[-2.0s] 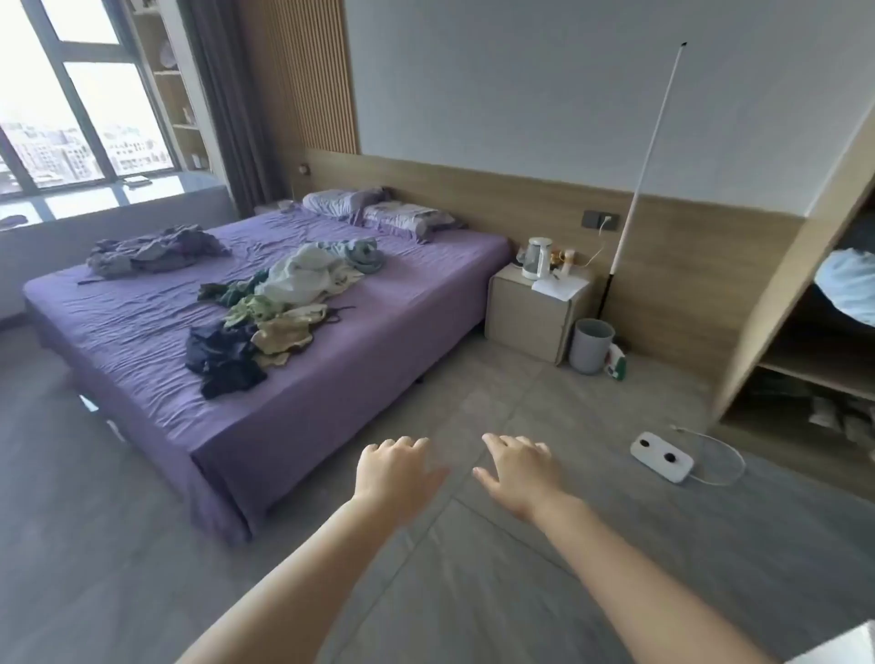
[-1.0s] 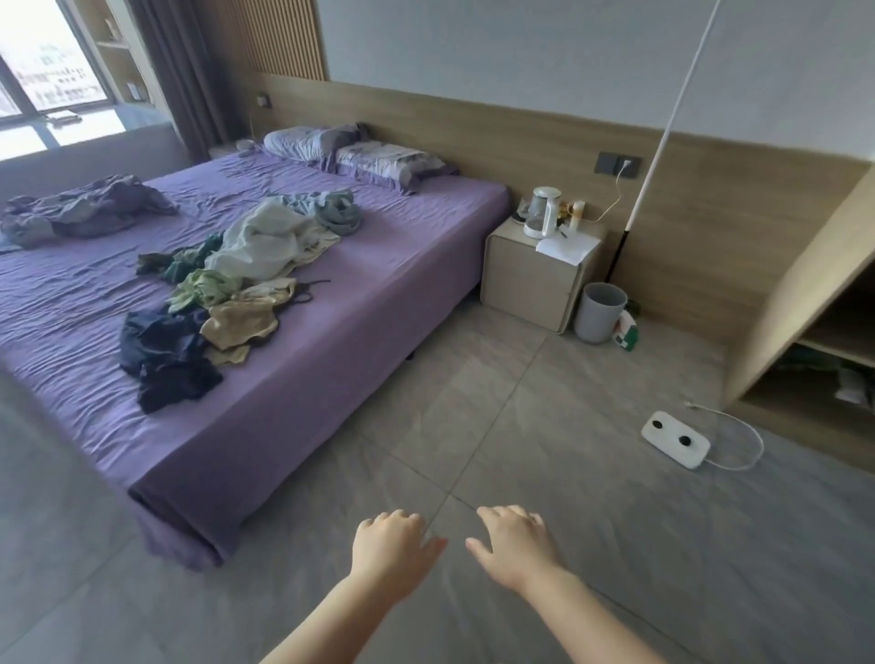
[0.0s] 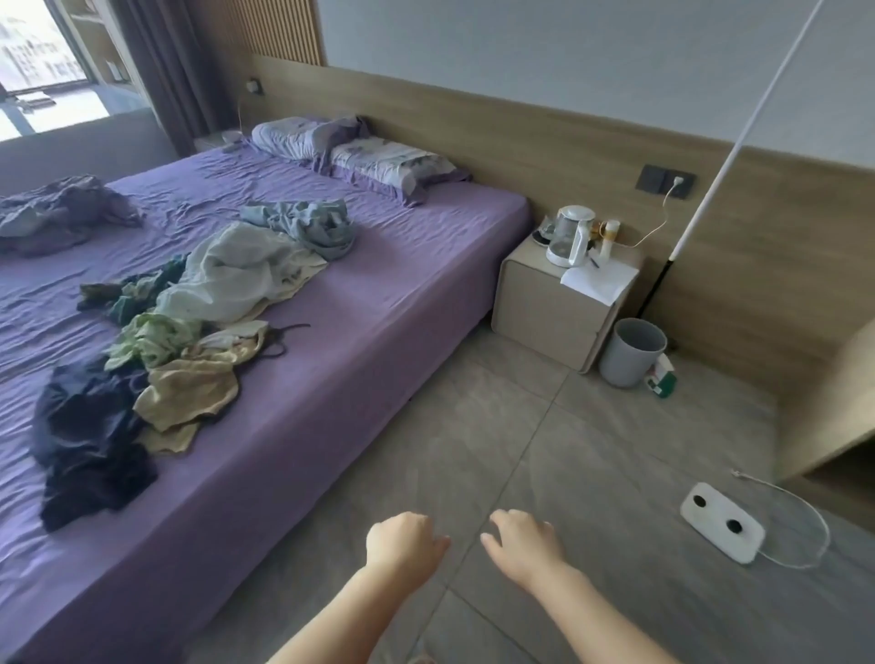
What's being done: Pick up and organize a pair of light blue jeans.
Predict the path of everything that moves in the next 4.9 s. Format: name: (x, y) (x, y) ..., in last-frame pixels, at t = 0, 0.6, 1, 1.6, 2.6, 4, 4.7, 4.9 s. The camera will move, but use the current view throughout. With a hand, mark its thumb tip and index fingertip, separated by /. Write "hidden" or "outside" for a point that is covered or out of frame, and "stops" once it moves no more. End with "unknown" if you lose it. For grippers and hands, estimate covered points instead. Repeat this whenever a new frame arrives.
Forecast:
left hand: (445, 532)/(420, 540) (461, 414)/(452, 425) (470, 349)/(463, 361) (435, 283)/(427, 291) (432, 219)/(427, 229) (339, 177)/(337, 185) (300, 203)/(289, 210) (295, 213)/(282, 221)
right hand: (483, 526)/(494, 521) (507, 403)/(506, 407) (510, 343)/(508, 348) (471, 271)/(470, 276) (457, 207)/(457, 212) (354, 174)/(353, 180) (316, 190)/(313, 191) (306, 203)/(301, 203)

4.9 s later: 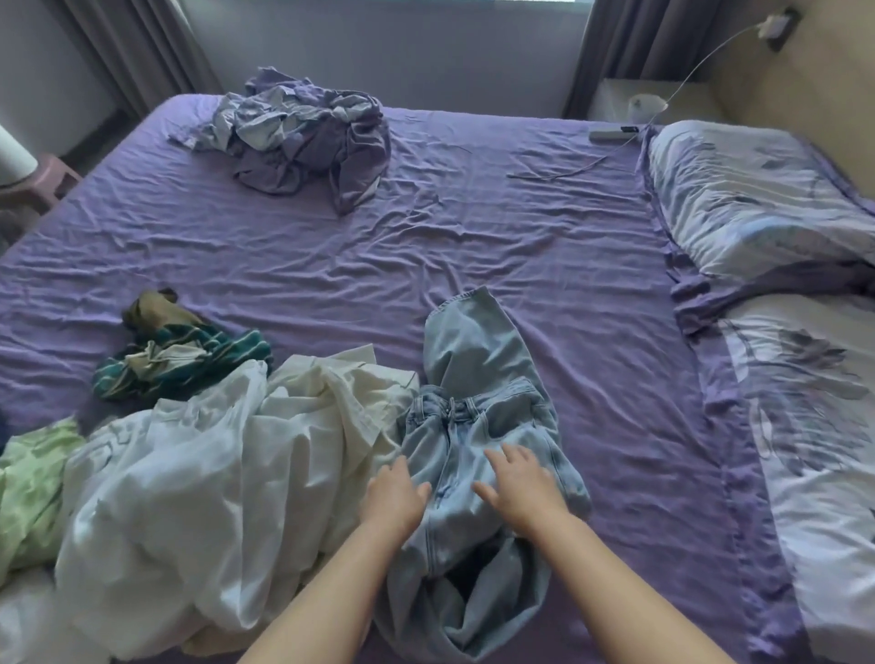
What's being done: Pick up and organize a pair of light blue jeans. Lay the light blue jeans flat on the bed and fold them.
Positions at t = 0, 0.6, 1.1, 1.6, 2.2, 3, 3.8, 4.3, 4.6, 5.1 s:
light blue jeans: (469, 459) (478, 499) (495, 638) outside outside hidden outside outside outside outside
left hand: (426, 478)/(401, 454) (449, 533)/(463, 464) outside/(467, 607) outside unknown
right hand: (472, 477)/(485, 444) (475, 457)/(486, 391) outside/(504, 641) outside unknown

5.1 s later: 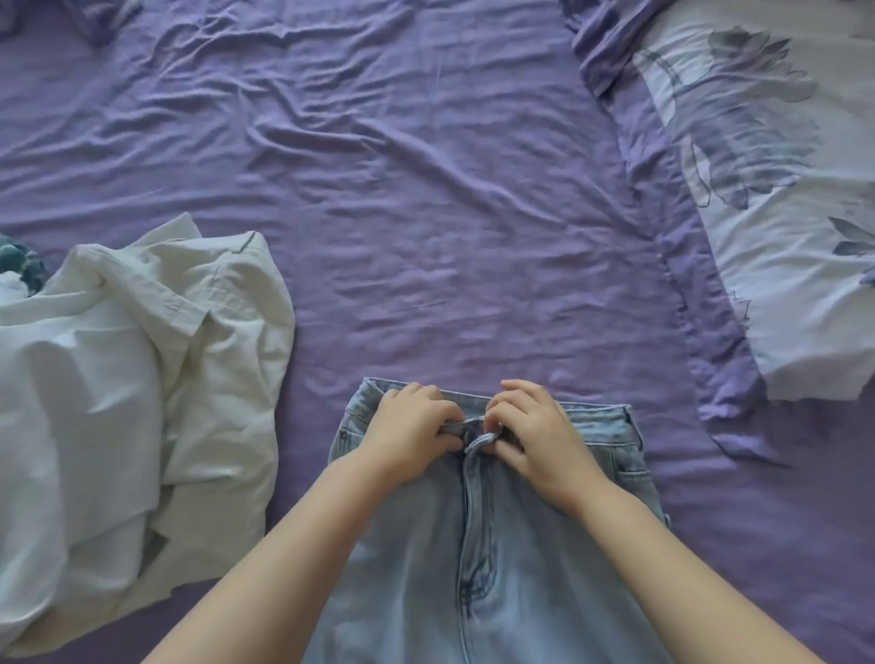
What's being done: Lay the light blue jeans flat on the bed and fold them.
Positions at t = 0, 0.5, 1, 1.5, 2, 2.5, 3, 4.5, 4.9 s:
light blue jeans: (479, 548) (475, 547) (484, 562) (493, 578) (497, 587) (495, 604) (491, 569) hidden hidden
left hand: (464, 432)/(465, 407) (469, 424)/(428, 432) (504, 443)/(448, 447) (480, 407)/(471, 435) (500, 458)/(473, 466) (509, 467)/(489, 476) (423, 429)/(393, 366) unknown
right hand: (487, 440)/(487, 427) (473, 437)/(472, 427) (492, 433)/(478, 414) (490, 437)/(479, 399) (501, 454)/(490, 439) (503, 445)/(490, 439) (534, 446)/(542, 388) unknown

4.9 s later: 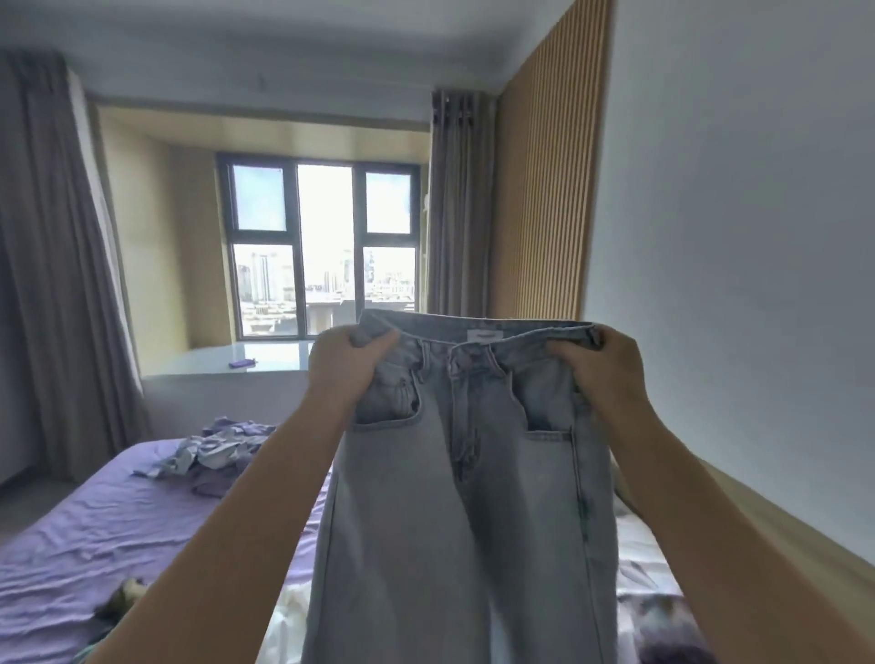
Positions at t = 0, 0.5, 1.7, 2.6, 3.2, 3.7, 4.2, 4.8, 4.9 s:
light blue jeans: (468, 507) (477, 520) (414, 437) (429, 552) (416, 658) outside (376, 659) (418, 536) (439, 534)
left hand: (397, 334)/(382, 349) (467, 380)/(467, 381) (368, 298)/(371, 274) (426, 406)/(376, 409) (373, 570)/(350, 539) (315, 587)/(294, 561) (285, 554)/(283, 537) (283, 402)/(314, 395) (297, 394)/(330, 392)
right hand: (546, 342)/(554, 341) (493, 370)/(505, 369) (427, 338)/(433, 319) (415, 509)/(419, 486) (382, 608)/(384, 559) outside/(429, 645) (432, 622)/(426, 589) (460, 486)/(466, 476) (479, 473)/(485, 462)

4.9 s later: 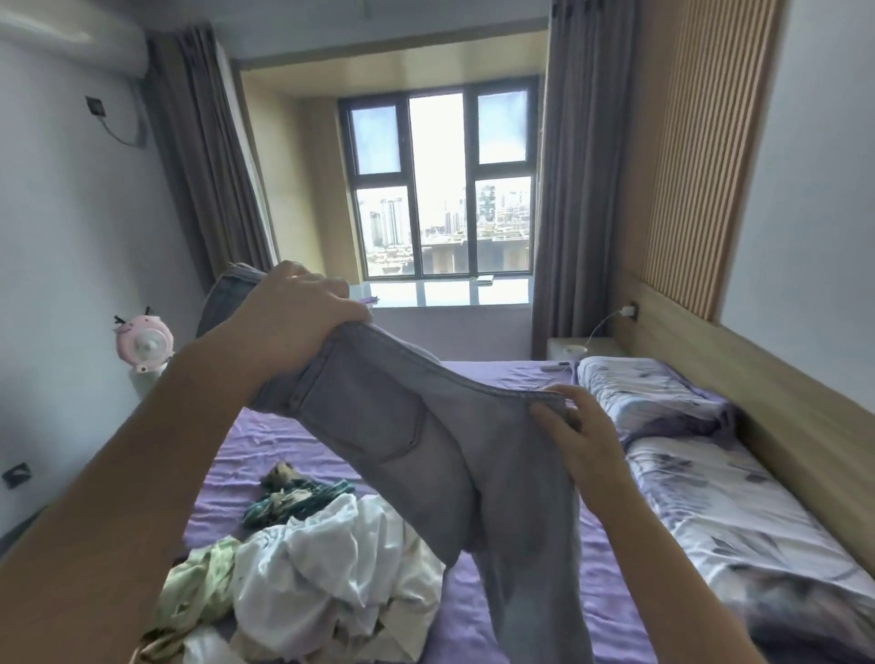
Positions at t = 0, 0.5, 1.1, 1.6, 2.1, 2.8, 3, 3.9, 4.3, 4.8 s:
light blue jeans: (458, 459) (619, 538) outside outside outside outside outside outside outside outside
left hand: (341, 315)/(375, 315) (483, 418)/(505, 407) outside (350, 663)/outside outside outside outside outside/(536, 663) (537, 646)/(537, 647) outside/(541, 647)
right hand: (531, 408)/(537, 397) (685, 432)/(678, 418) (468, 658)/(472, 659) (457, 651)/(459, 646) (420, 648)/(430, 647) outside/(415, 640) outside (615, 661)/(604, 641) (640, 654)/(649, 642) outside

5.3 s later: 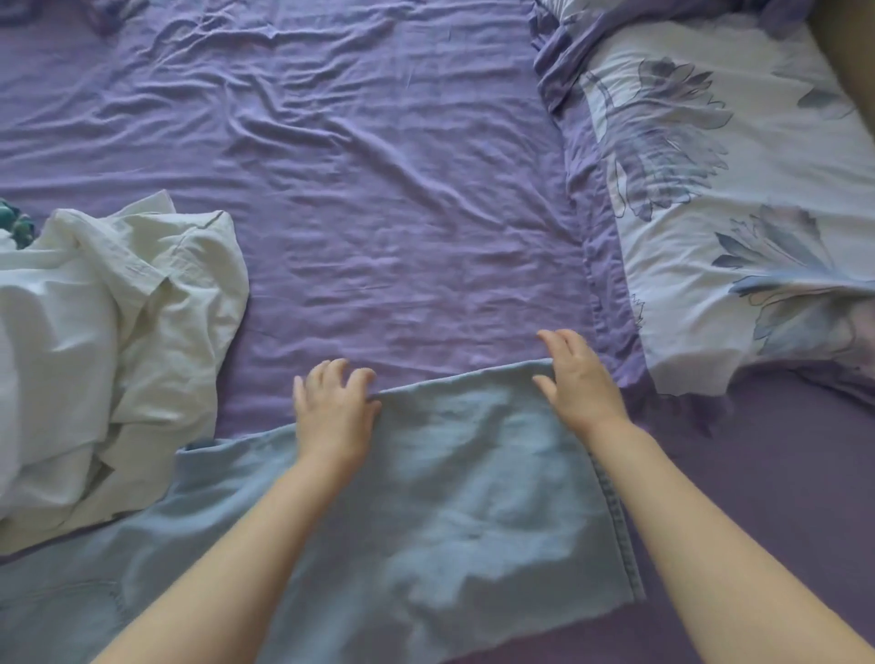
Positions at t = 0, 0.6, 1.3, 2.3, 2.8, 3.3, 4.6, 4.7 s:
light blue jeans: (335, 527) (309, 564) (259, 601) (367, 567) (354, 584) (331, 577) (288, 586) (288, 586)
left hand: (375, 400)/(369, 373) (491, 547)/(499, 514) (487, 528)/(498, 515) (604, 428)/(602, 429) (547, 607)/(553, 563) outside (269, 502)/(233, 431) (256, 513)/(227, 445)
right hand: (536, 375)/(539, 334) (568, 531)/(622, 486) (505, 576)/(523, 535) (658, 622)/(678, 588) (659, 655)/(634, 598) (668, 655)/(654, 649) (256, 517)/(265, 445) (246, 534)/(259, 461)

